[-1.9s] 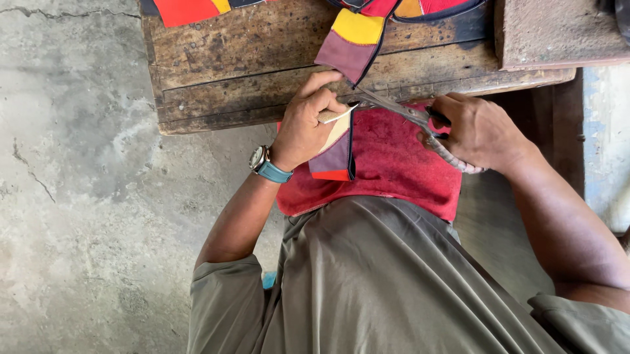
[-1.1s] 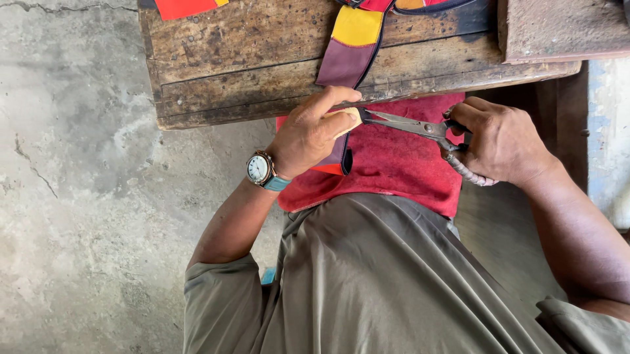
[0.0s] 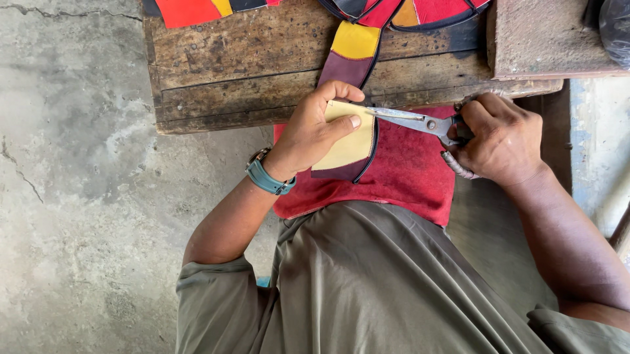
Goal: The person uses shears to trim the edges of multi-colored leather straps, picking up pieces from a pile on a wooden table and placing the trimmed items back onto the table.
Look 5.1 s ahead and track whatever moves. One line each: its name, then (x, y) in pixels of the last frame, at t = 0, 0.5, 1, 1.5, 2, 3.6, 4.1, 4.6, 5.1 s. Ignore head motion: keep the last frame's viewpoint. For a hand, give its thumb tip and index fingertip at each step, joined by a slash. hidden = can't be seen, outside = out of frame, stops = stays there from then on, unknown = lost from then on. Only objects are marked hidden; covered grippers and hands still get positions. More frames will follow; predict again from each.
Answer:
metal shears with wrapped handles: (433, 125) (495, 106) (474, 98) (462, 91) (439, 72) (256, 18) (303, 59) (349, 98) (392, 136)
cream, purple and orange leather strap: (345, 146) (320, 86) outside outside outside outside outside outside hidden
purple, yellow, red and black leather strap: (356, 35) (356, 35) (356, 35) (356, 35) (348, 47) (298, 94) (335, 56) (288, 131) (308, 164)
red, yellow, cream and purple leather strap: hidden hidden hidden hidden hidden (334, 3) outside (339, 8) (351, 66)
chain of multi-colored leather straps: (433, 12) (433, 12) (433, 12) (433, 12) (433, 12) (389, 10) outside outside (411, 22)
left hand: (358, 122)/(360, 100) (302, 52)/(289, 21) (239, 21)/outside outside (348, 62)/(330, 51) (313, 106)/(249, 76) (342, 66)/(314, 40) (293, 78)/(269, 73) (312, 139)/(309, 132)
right hand: (455, 131)/(468, 123) (495, 115)/(513, 110) (463, 107)/(485, 116) (440, 102)/(457, 110) (411, 97)/(431, 101) (278, 32)/outside unknown

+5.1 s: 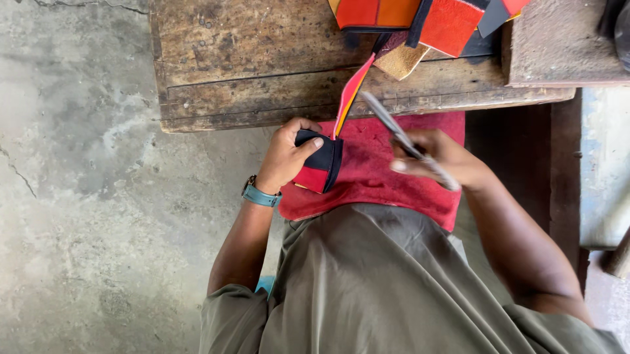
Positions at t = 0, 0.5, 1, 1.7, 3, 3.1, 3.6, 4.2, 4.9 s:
metal shears with wrapped handles: (406, 141) (394, 59) (390, 160) (378, 152) (381, 140) (382, 140) (383, 139) (394, 158) (390, 144)
purple, yellow, red and black leather strap: (315, 165) (320, 166) (316, 160) (316, 161) (322, 153) (321, 153) (321, 157) (321, 165) (323, 167)
red, yellow, cream and purple leather strap: (366, 69) (335, 65) stops
left hand: (321, 141)/(318, 133) (331, 137)/(327, 111) (323, 136)/(325, 130) (321, 135)/(322, 130) (322, 123)/(320, 107) (322, 123)/(320, 106) (325, 126)/(321, 109) (321, 148)/(316, 144) (321, 151)/(320, 148)
right hand: (392, 164)/(407, 161) (377, 97)/(381, 110) (399, 170)/(407, 189) (392, 156)/(397, 183) (388, 155)/(402, 138) (392, 155)/(404, 136) (397, 145)/(410, 135) (405, 171)/(415, 158) (403, 159)/(410, 144)

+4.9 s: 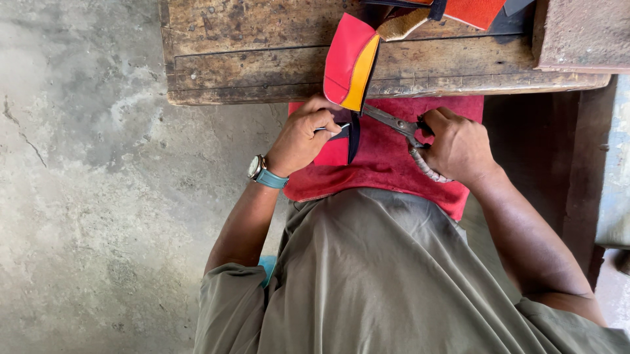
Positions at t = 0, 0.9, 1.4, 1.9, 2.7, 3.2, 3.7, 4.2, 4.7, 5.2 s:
metal shears with wrapped handles: (405, 128) (415, 155) (465, 134) (478, 128) outside outside outside outside (431, 133) (420, 138)
purple, yellow, red and black leather strap: (335, 148) (341, 130) (342, 102) outside outside stops
red, yellow, cream and purple leather strap: (359, 41) (359, 41) (359, 41) (359, 41) (377, 127) (361, 182) (289, 97) (333, 114) (362, 118) (306, 116)
black, red and yellow leather strap: hidden hidden hidden hidden outside (415, 54) outside outside (415, 32) (415, 32)
chain of multi-colored leather straps: (465, 10) (465, 10) (465, 10) (465, 10) outside outside outside outside (512, 8) (512, 8)
left hand: (331, 131)/(330, 128) (349, 149)/(349, 147) (306, 89)/(301, 92) outside (356, 139)/(373, 132) (332, 206)/(350, 203) (289, 121)/(274, 99) (365, 81)/(347, 53) (369, 121)/(390, 80) (357, 99)/(362, 103)
right hand: (417, 144)/(426, 128) (424, 174)/(427, 159) (455, 151)/(468, 149) (459, 140)/(477, 143) outside outside outside outside (437, 142)/(435, 171) (430, 147)/(432, 174)

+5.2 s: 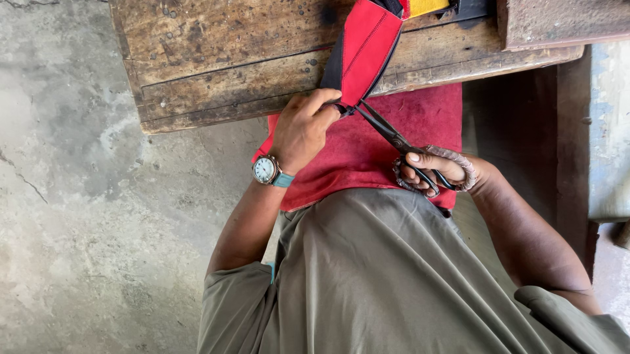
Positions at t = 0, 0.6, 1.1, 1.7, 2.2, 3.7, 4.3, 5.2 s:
metal shears with wrapped handles: (400, 143) (394, 141) (393, 143) (408, 145) (426, 139) (442, 105) (457, 99) (473, 118)
red, yellow, cream and purple leather strap: (271, 146) (332, 108) (334, 109) (316, 150) (320, 150) (346, 133) (355, 137) (340, 147)
left hand: (329, 114)/(334, 117) (327, 116)/(332, 121) (323, 119)/(333, 121) (332, 122)/(331, 111) (335, 120)/(334, 110) (349, 93)/(344, 78) (373, 89)/(372, 66) (351, 125)/(350, 110)
right hand: (411, 152)/(417, 177) (404, 154)/(419, 174) (410, 148)/(412, 178) (406, 160)/(429, 141) (408, 150)/(430, 144) (466, 109)/(485, 91) (484, 101)/(497, 92) (467, 123)/(492, 119)

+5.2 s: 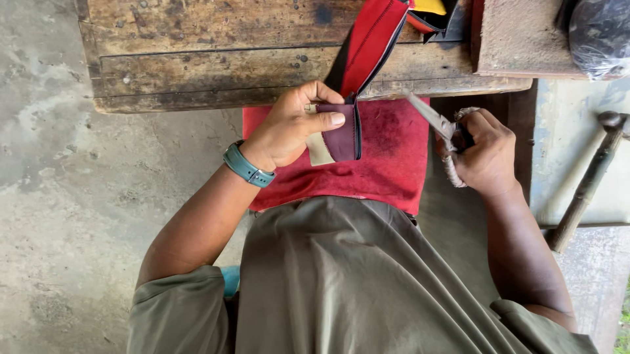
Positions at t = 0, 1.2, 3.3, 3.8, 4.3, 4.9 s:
metal shears with wrapped handles: (445, 129) (436, 134) (502, 134) (476, 145) (513, 46) (460, 27)
red, yellow, cream and purple leather strap: (335, 140) (349, 124) hidden outside outside outside
black, red and yellow leather strap: (374, 37) (374, 37) (374, 37) (374, 37) (400, 49) (404, 44)
right hand: (440, 133)/(461, 132) (435, 151)/(449, 132) (489, 144)/(506, 157) (462, 149)/(478, 157) (473, 67)/(509, 61) (441, 51)/(471, 20)

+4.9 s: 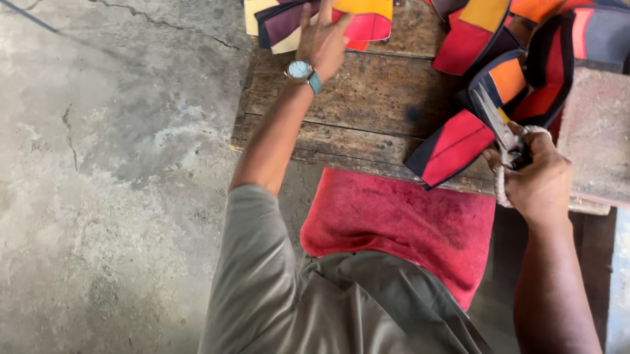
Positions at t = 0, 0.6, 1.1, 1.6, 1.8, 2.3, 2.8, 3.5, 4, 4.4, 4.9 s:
metal shears with wrapped handles: (505, 138) (537, 73) (566, 99) (491, 109) (493, 107) (505, 101) (519, 94) (446, 170) (416, 206) (407, 200) (405, 204)
red, yellow, cream and purple leather strap: (333, 24) (363, 37) (363, 37) (363, 37) (363, 37) (363, 37) (363, 37) hidden hidden hidden hidden
black, red and yellow leather strap: (456, 144) (465, 103) (393, 135) (465, 131) (468, 127) (278, 168) (367, 173) (358, 204) (348, 207) (360, 192) (354, 188)
chain of multi-colored leather straps: (527, 59) (517, 91) (511, 109) (505, 75) (504, 73) (476, 79) (452, 84) (405, 101) (384, 117) stops
left hand: (347, 41)/(353, 21) (450, 91)/(435, 87) (366, 135)/(352, 107) (470, 172)/(452, 111) (477, 193)/(479, 107) (317, 128)/(326, 128) (362, 158)/(368, 144) (364, 183)/(375, 157) (353, 182)/(367, 159) (350, 177)/(360, 174) (344, 168)/(346, 167)
right hand: (488, 153)/(515, 134) (540, 99)/(548, 89) (526, 125)/(545, 123) (480, 126)/(504, 115) (480, 119)/(499, 113) unknown

